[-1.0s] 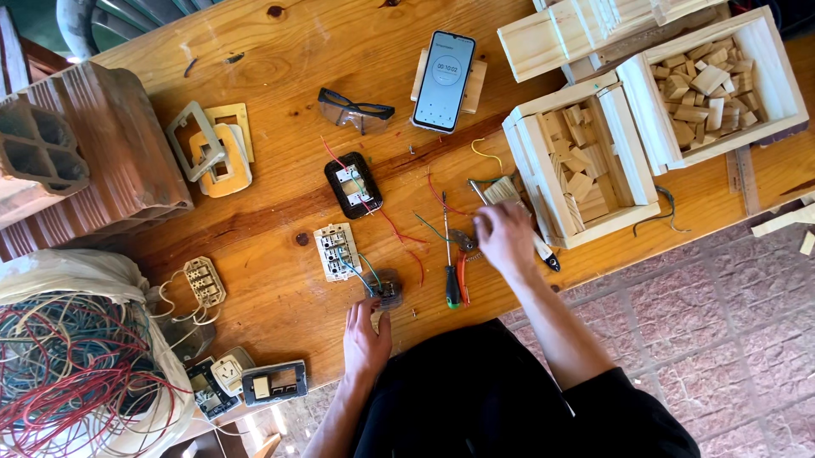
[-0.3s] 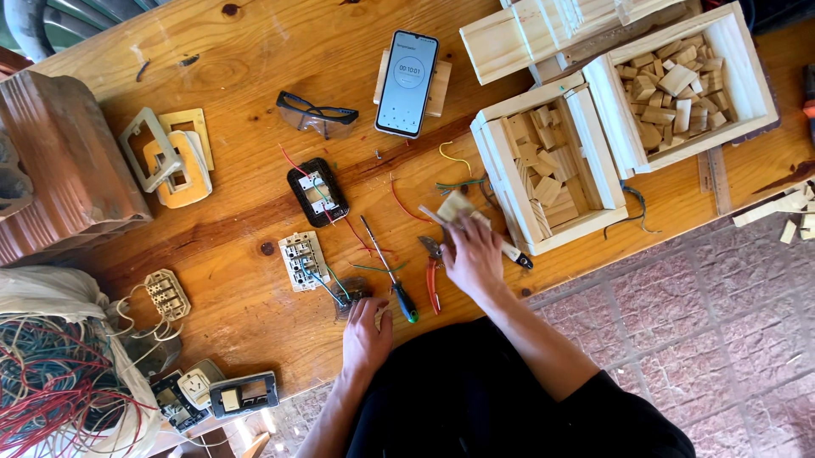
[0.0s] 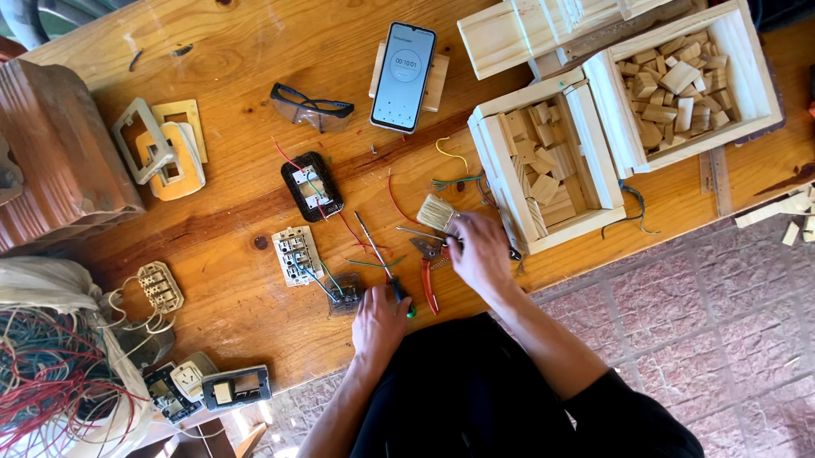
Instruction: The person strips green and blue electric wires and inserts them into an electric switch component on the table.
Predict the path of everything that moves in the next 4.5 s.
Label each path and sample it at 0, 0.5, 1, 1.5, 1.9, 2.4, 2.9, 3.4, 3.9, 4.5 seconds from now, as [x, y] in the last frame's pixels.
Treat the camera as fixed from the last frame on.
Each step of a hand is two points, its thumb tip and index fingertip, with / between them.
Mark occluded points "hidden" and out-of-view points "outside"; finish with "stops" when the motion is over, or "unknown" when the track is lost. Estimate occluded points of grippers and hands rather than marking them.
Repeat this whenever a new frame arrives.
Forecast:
red-handled pruning shears: [428, 263] [428, 263] [428, 263] [429, 254] [424, 275] [419, 277] [442, 272] [466, 298] [465, 283] [441, 278]
black and green screwdriver: [391, 279] [404, 268] [395, 265] [388, 277] stops
black and yellow screwdriver: [443, 238] [445, 244] [463, 221] stops
white-handled paintbrush: [456, 224] [463, 228] [480, 211] [481, 219] stops
left hand: [408, 301]/[388, 290] [419, 291]/[403, 290] [426, 293]/[408, 289] [424, 287]/[409, 291] [415, 313]/[412, 289] [361, 331]/[367, 343] [345, 342]/[351, 352] [387, 331]/[385, 333] [399, 335]/[397, 334] [382, 343]/[382, 342]
right hand: [447, 239]/[451, 222] [455, 268]/[462, 250] [470, 245]/[476, 233] [444, 272]/[457, 266] [394, 287]/[386, 283] [386, 303]/[383, 293] [426, 303]/[416, 267] [457, 317]/[436, 292] [458, 313]/[435, 283] [431, 305]/[415, 282]

